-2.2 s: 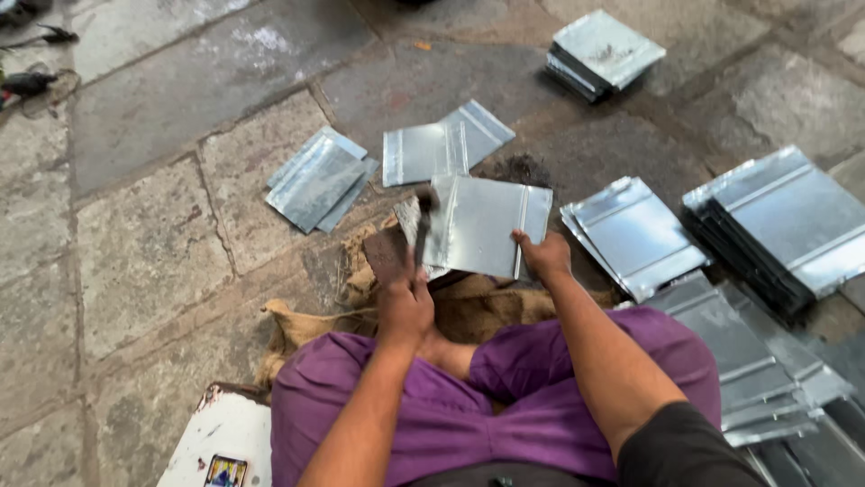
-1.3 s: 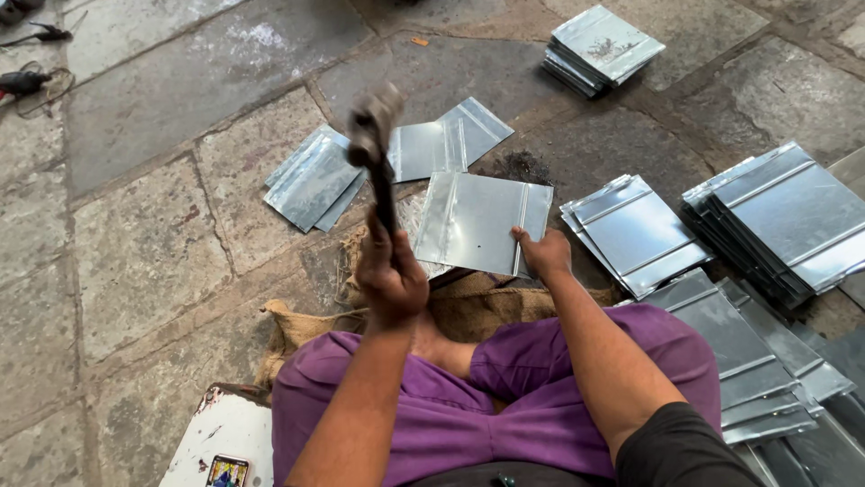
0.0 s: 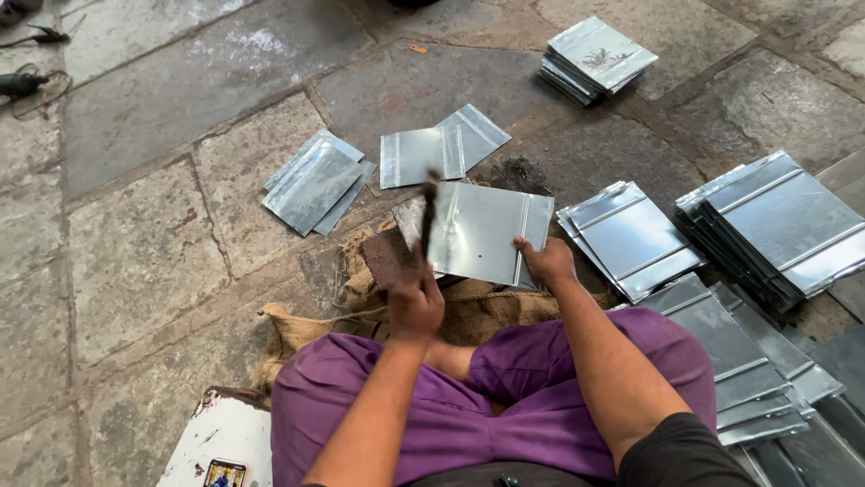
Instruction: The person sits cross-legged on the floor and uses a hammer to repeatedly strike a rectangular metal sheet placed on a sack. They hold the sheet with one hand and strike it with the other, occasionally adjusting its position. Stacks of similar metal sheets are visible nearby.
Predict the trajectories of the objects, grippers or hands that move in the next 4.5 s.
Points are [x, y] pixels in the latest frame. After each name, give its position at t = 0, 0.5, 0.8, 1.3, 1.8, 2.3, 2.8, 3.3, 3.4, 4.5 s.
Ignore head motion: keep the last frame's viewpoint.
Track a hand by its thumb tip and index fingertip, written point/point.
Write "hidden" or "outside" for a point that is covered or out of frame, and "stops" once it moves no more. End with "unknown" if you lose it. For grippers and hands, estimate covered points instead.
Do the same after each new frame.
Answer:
ball-peen hammer: [427, 223] [405, 204] [419, 197] [435, 233] [434, 227] [410, 195] [397, 172] [409, 151] [402, 167] [431, 155]
left hand: [433, 261]/[418, 227] [418, 251]/[398, 224] [419, 245]/[408, 216] [430, 270]/[420, 244] [428, 251]/[413, 214] [418, 233]/[402, 201] [411, 225]/[391, 196] [414, 212]/[395, 178] [414, 218]/[394, 192] [432, 212]/[417, 181]

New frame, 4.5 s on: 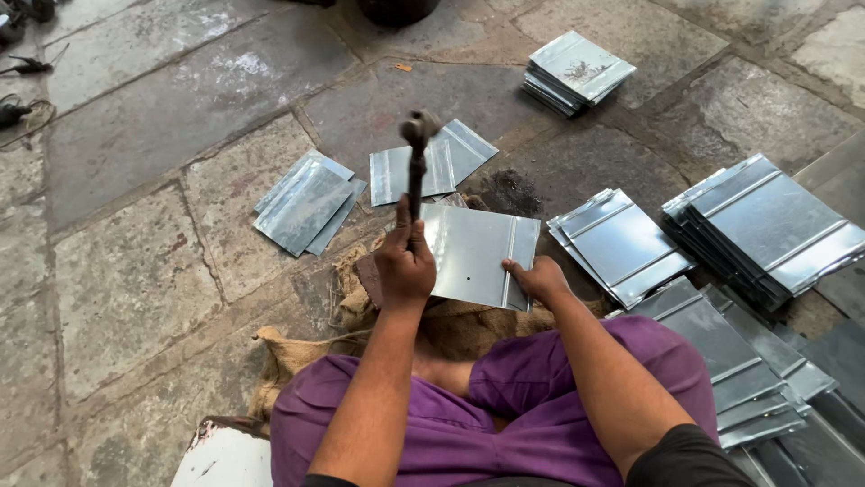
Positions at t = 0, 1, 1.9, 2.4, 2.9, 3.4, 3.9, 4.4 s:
ball-peen hammer: [415, 176] [346, 281] [578, 290] [588, 280] [591, 286] [584, 284] [533, 288] [649, 245]
ridged metal sheet with small hole: [478, 257] [448, 275] [462, 270] [466, 247] [452, 241] [438, 243] [409, 231] [410, 236]
left hand: [419, 231]/[402, 202] [359, 303]/[371, 308] [501, 326]/[499, 327] [508, 300]/[525, 315] [423, 286]/[434, 295] [425, 285]/[429, 290] [361, 250]/[362, 256] [386, 246]/[357, 252]
right hand: [506, 264]/[521, 281] [488, 283]/[501, 312] [569, 275]/[566, 277] [595, 260]/[591, 266] [596, 263]/[593, 270] [583, 264]/[579, 271] [524, 300]/[532, 285] [613, 276]/[605, 220]

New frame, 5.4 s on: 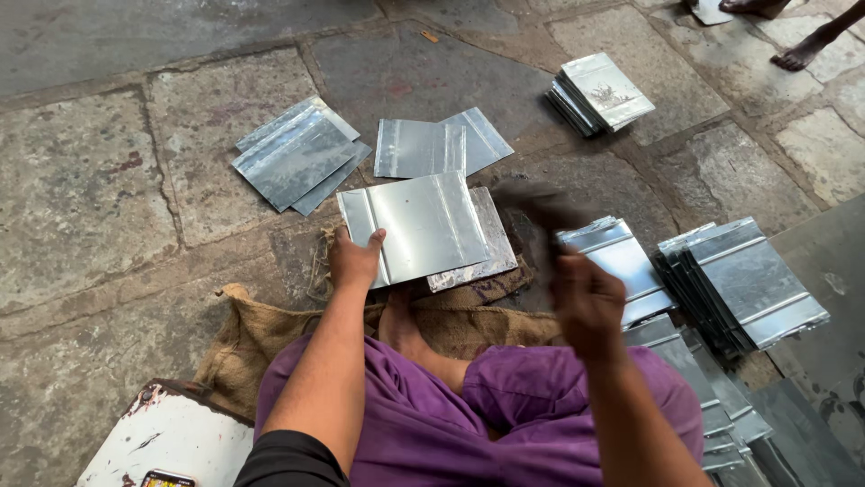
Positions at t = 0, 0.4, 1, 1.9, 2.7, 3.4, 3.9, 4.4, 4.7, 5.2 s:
ball-peen hammer: [554, 243] [492, 281] [492, 275] [663, 237] [480, 260] [690, 246] [539, 245] [540, 238] [510, 249] [498, 253]
ridged metal sheet with small hole: [412, 229] [411, 229] [418, 235] [419, 240] [414, 242] [404, 235] [405, 239] [405, 240] [403, 240] [408, 249]
left hand: [384, 230]/[351, 228] [384, 235]/[346, 230] [388, 237]/[350, 230] [387, 242]/[351, 237] [384, 242]/[348, 237] [371, 235]/[338, 233] [374, 237]/[339, 235] [375, 239]/[334, 233] [373, 240]/[334, 235] [375, 246]/[333, 237]
right hand: [572, 255]/[546, 265] [509, 291]/[508, 291] [498, 287]/[496, 290] [638, 279]/[623, 244] [486, 271]/[488, 269] [664, 279]/[646, 246] [528, 269]/[530, 252] [540, 268]/[535, 252] [510, 266]/[510, 263] [504, 268]/[504, 263]

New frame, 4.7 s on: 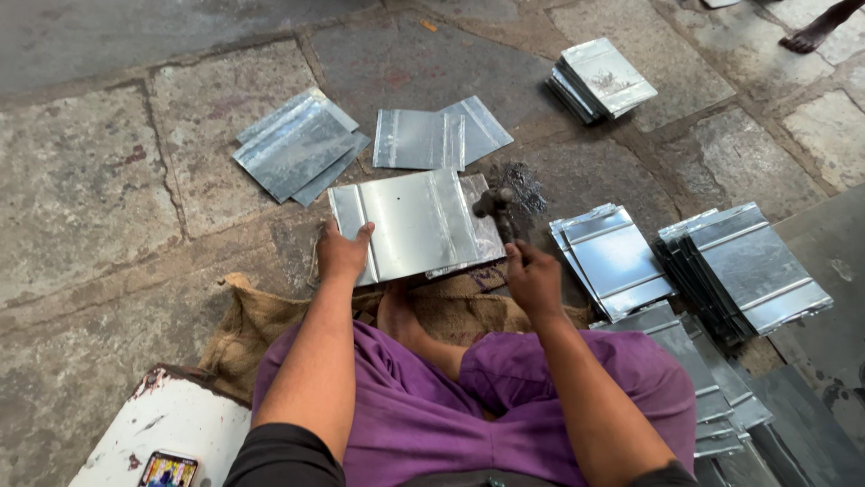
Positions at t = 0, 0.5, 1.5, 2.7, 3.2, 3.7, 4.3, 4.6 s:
ball-peen hammer: [508, 230] [496, 234] [497, 220] [497, 230] [546, 239] [558, 243] [537, 244] [503, 240]
ridged metal sheet with small hole: [403, 226] [408, 234] [404, 245] [403, 248] [397, 210] [444, 240] [420, 226] [424, 236]
left hand: [373, 227]/[335, 223] [375, 232]/[333, 225] [370, 243]/[337, 236] [349, 241]/[340, 245] [344, 226]/[344, 231] [463, 304]/[440, 297] [409, 261]/[403, 266] [373, 237]/[349, 238]
right hand: [508, 247]/[508, 244] [502, 249]/[502, 244] [501, 234]/[501, 231] [501, 242]/[499, 246] [546, 244]/[537, 246] [556, 246]/[544, 249] [531, 250]/[529, 248] [502, 260]/[506, 254]

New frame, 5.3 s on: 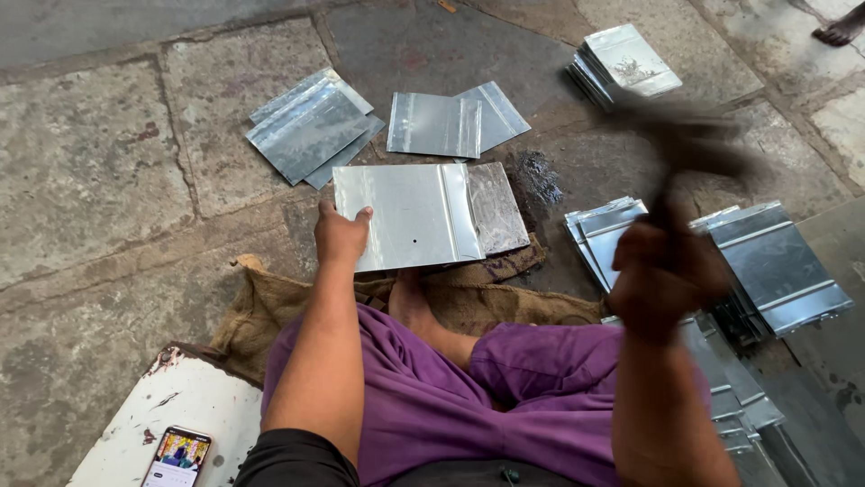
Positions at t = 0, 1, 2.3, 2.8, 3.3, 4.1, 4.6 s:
ball-peen hammer: [669, 183] [526, 245] [536, 240] [767, 289] [688, 173] [774, 263] [591, 167]
ridged metal sheet with small hole: [407, 216] [410, 211] [414, 220] [415, 225] [417, 229] [416, 237] [416, 239]
left hand: [368, 210]/[332, 204] [367, 202]/[344, 204] [375, 208]/[350, 204] [378, 212]/[348, 206] [380, 215]/[349, 212] [382, 221]/[338, 218] [382, 222]/[348, 221]
right hand: [637, 228]/[648, 201] [537, 263]/[534, 268] [529, 264]/[523, 264] [709, 295]/[691, 246] [658, 229]/[656, 205] [711, 288]/[691, 234] [587, 213]/[576, 195]

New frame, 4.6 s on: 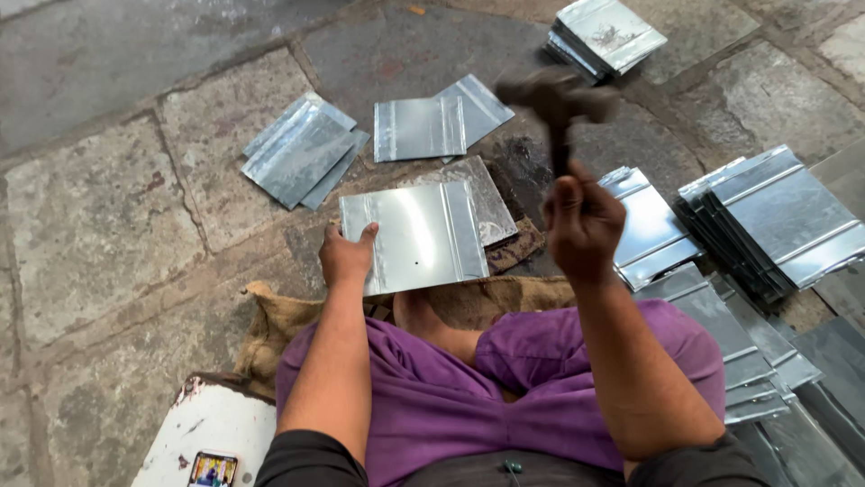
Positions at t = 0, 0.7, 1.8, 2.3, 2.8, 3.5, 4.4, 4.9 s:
ball-peen hammer: [560, 142] [632, 139] [576, 194] [542, 221] [512, 247] [551, 236] [522, 238] [524, 234]
ridged metal sheet with small hole: [412, 238] [415, 231] [411, 233] [407, 232] [412, 228] [429, 211] stops
left hand: [376, 227]/[344, 230] [377, 222]/[337, 227] [368, 225]/[342, 236] [363, 226]/[339, 239] [361, 225]/[344, 241] [389, 252]/[407, 235] [543, 457]/[547, 471] [595, 407]/[593, 416]
right hand: [562, 189]/[551, 172] [609, 193]/[596, 167] [568, 232]/[557, 217] [539, 251]/[533, 240] [520, 256]/[523, 256] [549, 241]/[545, 250] [523, 254]/[530, 262] [530, 246]/[538, 249]

